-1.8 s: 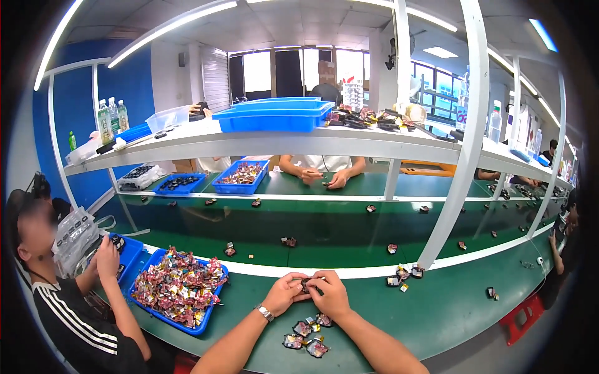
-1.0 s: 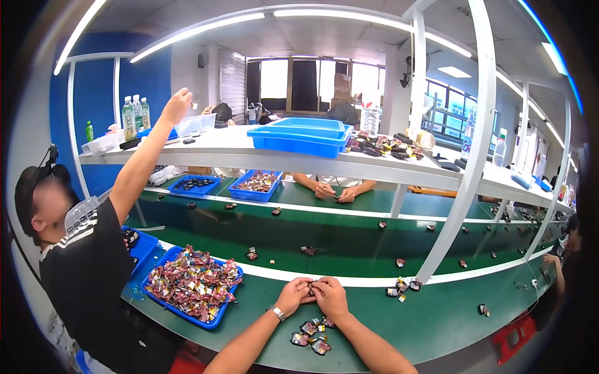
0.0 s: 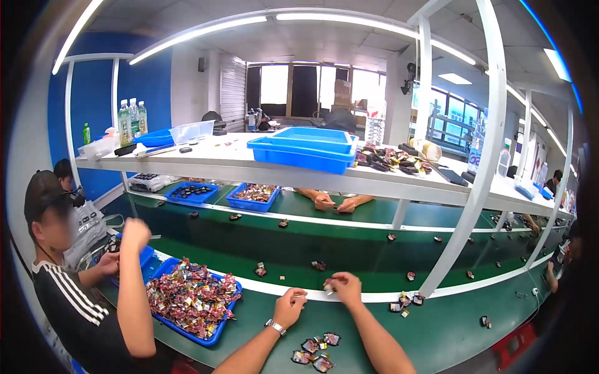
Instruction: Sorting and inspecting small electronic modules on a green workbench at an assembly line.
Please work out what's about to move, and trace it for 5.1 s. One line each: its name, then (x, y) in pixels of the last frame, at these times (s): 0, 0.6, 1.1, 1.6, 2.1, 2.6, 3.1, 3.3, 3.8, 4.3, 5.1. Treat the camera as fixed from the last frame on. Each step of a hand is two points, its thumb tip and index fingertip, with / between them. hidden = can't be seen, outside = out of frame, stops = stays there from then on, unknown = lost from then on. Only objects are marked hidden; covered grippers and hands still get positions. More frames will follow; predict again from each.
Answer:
small black electronic module with red circuit board: (329, 286) (320, 268) (376, 278) stops
small black electronic module with red circuit board: (319, 266) (329, 267) (336, 308) (328, 309) (321, 310) (312, 310) (320, 310) (323, 308) (325, 306) (327, 305) (330, 303)
left hand: (303, 296)/(304, 294) (308, 302)/(306, 305) (338, 333)/(336, 332) (328, 308)/(324, 305) (305, 307)/(312, 300) (308, 314)/(312, 306) (306, 317)/(312, 307) (306, 315)/(312, 306) stops
right hand: (331, 281)/(333, 278) (322, 277)/(330, 262) (324, 306)/(329, 288) (323, 315)/(323, 296) (319, 318)/(314, 304) (313, 320)/(312, 315) (311, 320)/(311, 317) (313, 318)/(313, 314) stops

